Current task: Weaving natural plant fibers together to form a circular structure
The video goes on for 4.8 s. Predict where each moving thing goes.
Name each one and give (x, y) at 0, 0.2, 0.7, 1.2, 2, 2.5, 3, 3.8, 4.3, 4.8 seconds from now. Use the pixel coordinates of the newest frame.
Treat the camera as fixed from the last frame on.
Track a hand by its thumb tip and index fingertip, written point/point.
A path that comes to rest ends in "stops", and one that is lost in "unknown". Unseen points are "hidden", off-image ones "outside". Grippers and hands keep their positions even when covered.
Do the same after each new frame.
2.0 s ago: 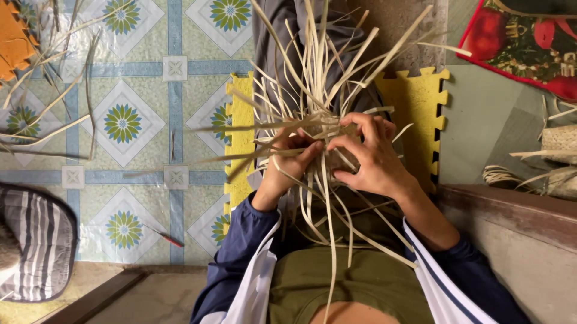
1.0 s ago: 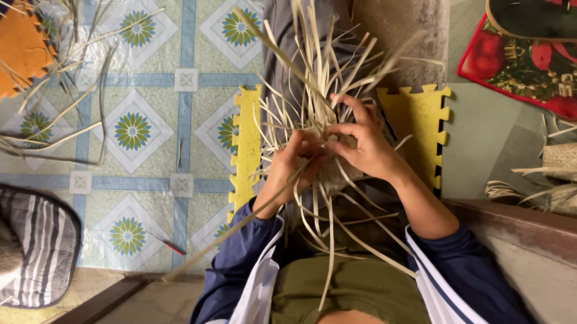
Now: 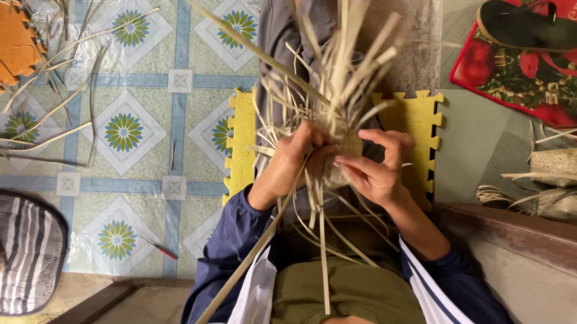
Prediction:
partly woven straw basket with loose strands: (332, 147) (328, 151) (327, 148) (327, 147) (322, 145) (317, 142) (323, 149) stops
left hand: (332, 152)/(320, 144) (329, 166)/(318, 154) (333, 154)/(318, 137) (330, 154)/(322, 146) (328, 163)/(325, 159) (325, 156)/(325, 152) (322, 155)/(319, 156) (326, 155)/(316, 148) (329, 155)/(317, 142) (333, 151)/(321, 135)
right hand: (340, 163)/(338, 161) (333, 143)/(334, 144) (337, 150)/(339, 148) (336, 168)/(337, 169) (335, 159)/(330, 154) (328, 148)/(325, 141) (329, 166)/(330, 166) (337, 159)/(335, 159) (336, 154)/(341, 143) (335, 168)/(334, 164)

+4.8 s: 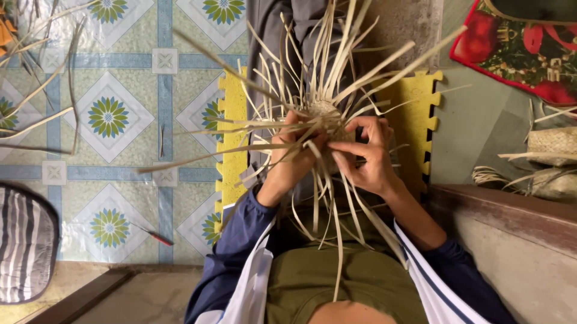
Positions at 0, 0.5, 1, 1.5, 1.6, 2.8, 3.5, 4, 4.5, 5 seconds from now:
partly woven straw basket with loose strands: (322, 132) (322, 131) (323, 130) (328, 126) (327, 125) (308, 131) (309, 132) (312, 129) (316, 131) (317, 129)
left hand: (329, 134)/(317, 117) (333, 134)/(319, 118) (333, 141)/(319, 116) (338, 128)/(326, 103) (336, 124)/(322, 93) (303, 132)/(299, 130) (120, 165)/(100, 178) (312, 142)/(311, 133) (318, 145)/(317, 136) (318, 137)/(315, 140)
right hand: (332, 152)/(331, 148) (334, 128)/(334, 127) (343, 126)/(349, 126) (340, 149)/(327, 146) (334, 156)/(323, 164) (307, 130)/(309, 127) (304, 130)/(313, 131) (309, 125)/(316, 126) (331, 138)/(333, 136) (332, 138)/(333, 130)

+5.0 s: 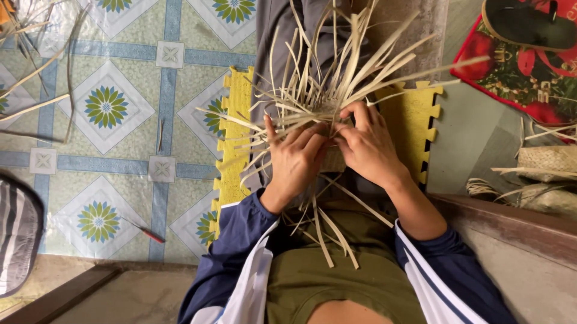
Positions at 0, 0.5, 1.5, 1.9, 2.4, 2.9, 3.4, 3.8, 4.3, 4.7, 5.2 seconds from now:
left hand: (327, 139)/(323, 141) (326, 142)/(321, 137) (323, 131)/(318, 127) (328, 147)/(322, 134) (311, 134)/(318, 130) (312, 143)/(311, 138) (322, 144)/(324, 142) (320, 145)/(321, 144) (318, 143)/(318, 141) (324, 143)/(322, 142) (319, 140)/(317, 147)
right hand: (338, 141)/(339, 133) (335, 140)/(341, 135) (334, 138)/(330, 135) (331, 137)/(326, 128) (324, 128)/(323, 123) (317, 136)/(320, 127) (322, 139)/(321, 137) (323, 138)/(327, 138) (323, 150)/(322, 152) (324, 152)/(320, 147) (322, 157)/(317, 145)

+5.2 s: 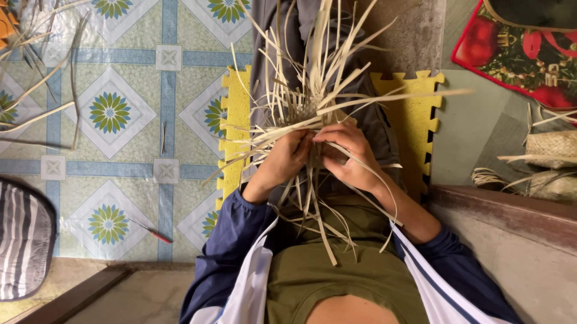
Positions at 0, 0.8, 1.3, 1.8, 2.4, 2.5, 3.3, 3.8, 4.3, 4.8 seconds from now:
partly woven straw basket with loose strands: (313, 129) (317, 129) (318, 130) (318, 129) (318, 129) (319, 128) (323, 127) (319, 123) (318, 127) (326, 125)
left hand: (317, 136)/(316, 143) (320, 144)/(323, 142) (324, 143)/(325, 140) (326, 141)/(328, 142) (329, 144)/(334, 138) (330, 146)/(334, 140) (325, 139)/(326, 139) (326, 140)/(328, 135) (325, 138)/(324, 138) (341, 157)/(338, 151)
right hand: (320, 153)/(314, 141) (325, 139)/(323, 137) (328, 131)/(326, 131) (329, 149)/(326, 154) (333, 133)/(331, 133) (333, 124)/(334, 133) (330, 147)/(326, 149) (335, 143)/(327, 126) (326, 156)/(334, 154) (298, 233)/(277, 231)

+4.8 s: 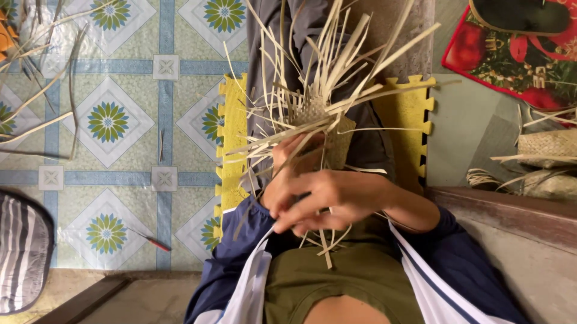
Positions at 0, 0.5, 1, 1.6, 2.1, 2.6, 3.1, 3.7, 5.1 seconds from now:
partly woven straw basket with loose strands: (319, 129) (309, 133) (314, 131) (312, 130) (310, 131) (308, 134) (312, 133) stops
left hand: (334, 160)/(332, 154) (321, 143)/(324, 139) (323, 140)/(323, 134) (321, 138)/(322, 136) (312, 145)/(311, 146) (310, 145)/(309, 144) (315, 140)/(307, 144) (314, 142)/(308, 143) (323, 145)/(322, 137)
right hand: (291, 234)/(271, 232) (304, 133)/(311, 120) (345, 134)/(344, 132) (315, 141)/(316, 134) (308, 137)/(314, 134) (309, 139)/(310, 138) (316, 156)/(310, 150) (326, 147)/(321, 151) (326, 136)/(328, 136)

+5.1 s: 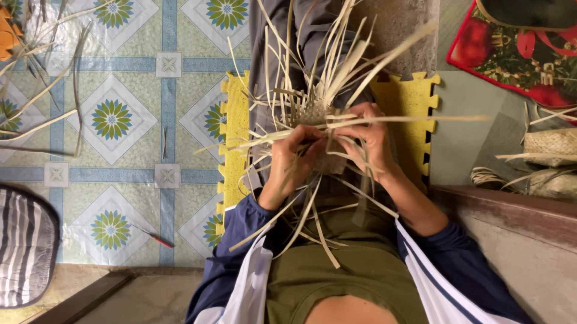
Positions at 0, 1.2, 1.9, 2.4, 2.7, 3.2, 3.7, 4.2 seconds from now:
left hand: (325, 144)/(325, 137) (332, 147)/(327, 140) (325, 148)/(327, 153) (326, 146)/(329, 149) (328, 141)/(324, 135) (324, 135)/(323, 132) (315, 136)/(316, 133) (312, 138)/(311, 137)
right hand: (329, 136)/(331, 135) (349, 142)/(343, 140) (338, 140)/(327, 132) (333, 142)/(330, 137) (332, 149)/(332, 146) (299, 128)/(288, 97) (319, 133)/(322, 127) (310, 126)/(318, 125)

